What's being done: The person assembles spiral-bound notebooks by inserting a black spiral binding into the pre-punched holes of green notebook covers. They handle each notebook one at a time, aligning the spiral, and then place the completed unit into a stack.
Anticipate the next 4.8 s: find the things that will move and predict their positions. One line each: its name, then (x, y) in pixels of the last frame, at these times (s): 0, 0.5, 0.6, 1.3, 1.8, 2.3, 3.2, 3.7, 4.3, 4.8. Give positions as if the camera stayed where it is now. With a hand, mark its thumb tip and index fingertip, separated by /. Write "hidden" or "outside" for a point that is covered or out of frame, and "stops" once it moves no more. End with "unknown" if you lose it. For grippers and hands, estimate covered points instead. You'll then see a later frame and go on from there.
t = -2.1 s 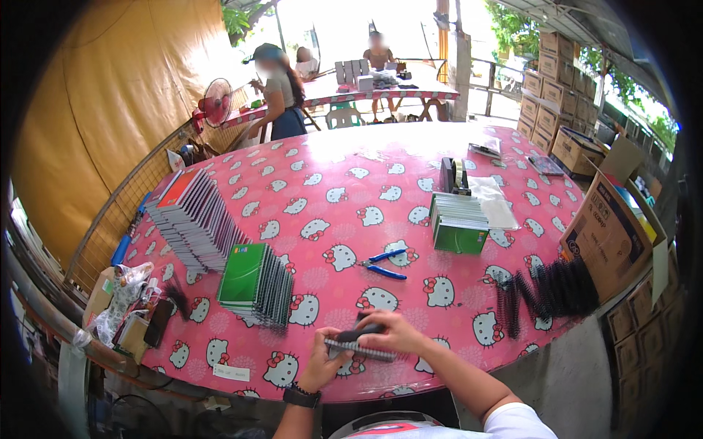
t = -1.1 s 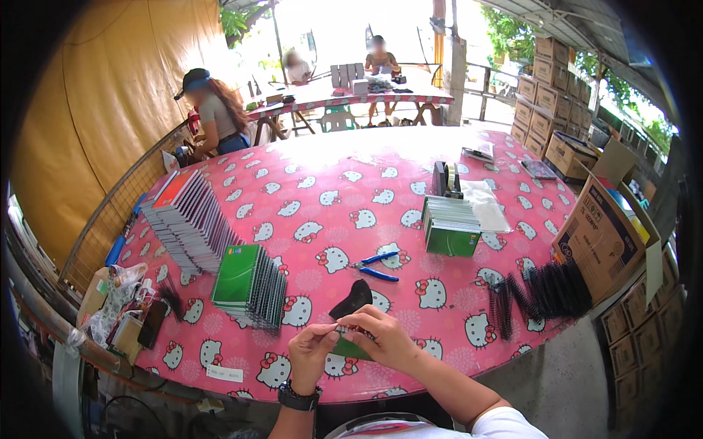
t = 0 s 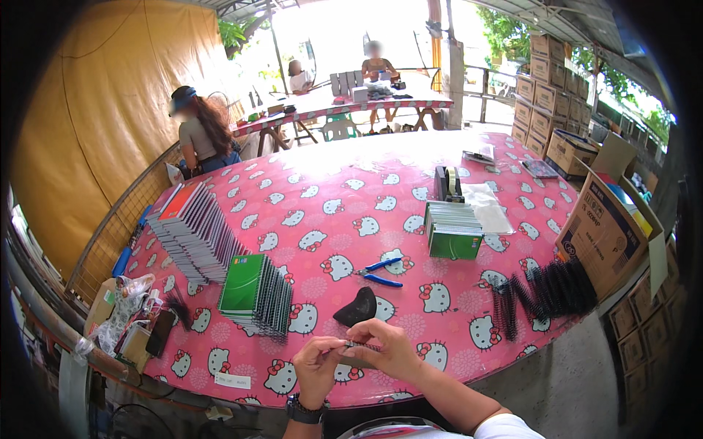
green spiral notebook: (354, 360) (360, 368) (353, 363) (347, 370) (229, 278) (251, 284) (239, 281) stops
left hand: (344, 349)/(341, 343) (344, 350)/(340, 346) (344, 351)/(337, 346) (338, 351)/(322, 336) (220, 288)/(204, 282) (221, 293)/(224, 283) (370, 357)/(367, 353) (430, 369)/(431, 365) (432, 373)/(432, 370) (433, 376)/(437, 371)
right hand: (348, 350)/(349, 335) (346, 350)/(352, 342) (347, 350)/(349, 344) (334, 345)/(329, 335) (267, 236)/(272, 210) (261, 250)/(262, 252) (554, 404)/(535, 397) unknown

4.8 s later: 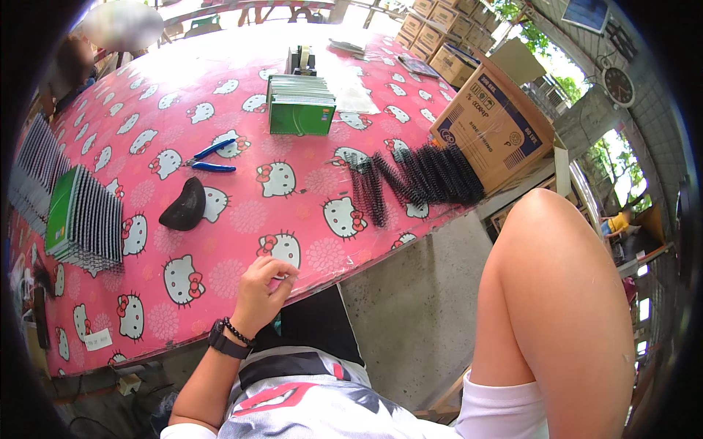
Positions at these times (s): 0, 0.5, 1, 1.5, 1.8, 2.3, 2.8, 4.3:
green punched notebook: (301, 117) (301, 117) (301, 117) (301, 117) (301, 117) (306, 126) (301, 127) (244, 178)
left hand: (290, 279)/(293, 271) (361, 215)/(369, 201) (371, 234)/(377, 205) (399, 302)/(406, 291) (260, 295)/(255, 295) (181, 387)/(184, 386) (226, 337)/(215, 324) (227, 173)/(239, 165)
right hand: outside (446, 420)/(425, 412) outside outside (311, 144)/(305, 128) (324, 126)/(341, 105) (318, 129)/(323, 115) (268, 166)/(272, 162)

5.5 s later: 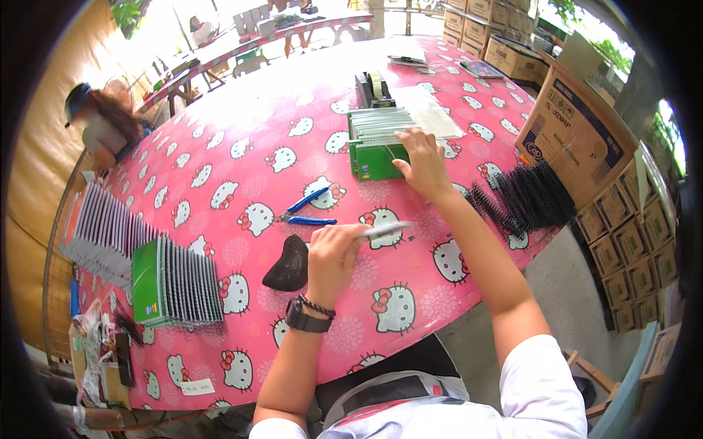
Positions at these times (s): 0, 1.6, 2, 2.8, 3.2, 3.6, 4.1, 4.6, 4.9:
black curved pad: (288, 266) (288, 266) (288, 266) (288, 266) (288, 266) (282, 269) (383, 287) (387, 278) (383, 325)
green punched notebook: (379, 230) (325, 309) (328, 309) (317, 312) (318, 315) (312, 316) (328, 324) (340, 322) (342, 325)
black spiral coil: hidden hidden (400, 292) (400, 315) (388, 323) (393, 331) (394, 334) (407, 333) (390, 340)
left hand: (361, 236)/(364, 224) (352, 316)/(361, 299) (359, 311)/(358, 303) (377, 316)/(367, 311) (377, 326)/(368, 314) (367, 334)/(366, 318) (369, 336)/(364, 322) (355, 335)/(347, 323) (359, 334)/(354, 324)
right hand: (400, 163)/(401, 134) (435, 201)/(425, 186) (389, 304)/(382, 294) (319, 257)/(319, 231) (319, 256)/(317, 229) (284, 268)/(284, 231) (387, 312)/(372, 274) (383, 301)/(380, 272) (409, 338)/(377, 331)

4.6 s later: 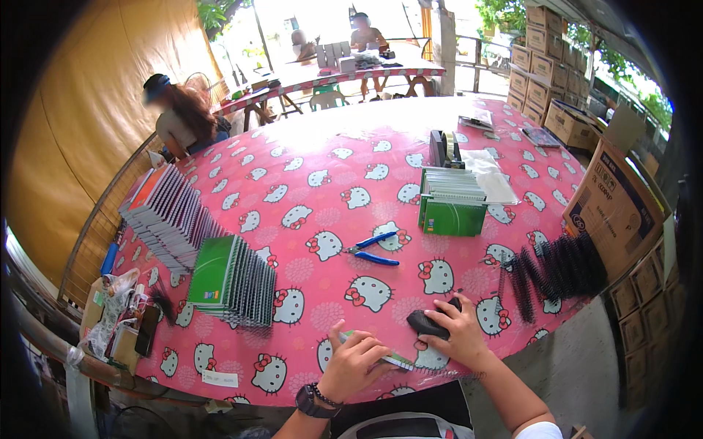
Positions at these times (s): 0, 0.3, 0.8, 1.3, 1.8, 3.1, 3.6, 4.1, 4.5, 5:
black curved pad: (432, 322) (424, 358) (424, 342) (413, 339) (398, 341) (427, 299) stops
green punched notebook: (381, 352) (382, 355) (383, 354) (383, 350) (384, 354) (408, 333) (413, 349) (329, 310) (228, 259) (224, 264)
black spiral coil: (439, 372) (424, 374) (419, 366) (405, 358) (405, 361) (402, 312) (410, 326) (370, 300) (250, 263) (244, 270)
left hand: (392, 366)/(389, 354) (396, 366)/(394, 355) (394, 364)/(390, 331) (383, 361)/(363, 335) (386, 357)/(365, 339) (395, 321)/(393, 310) (402, 333)/(398, 325) (329, 326)/(300, 297) (205, 284)/(188, 272) (186, 283)/(191, 268)
right hand: (423, 341)/(426, 316) (444, 372)/(417, 363) (434, 362)/(415, 354) (421, 353)/(405, 343) (409, 351)/(392, 342) (407, 326)/(411, 306) (400, 337)/(412, 324) (332, 270)/(326, 269) (232, 216)/(239, 207) (231, 222)/(231, 227)

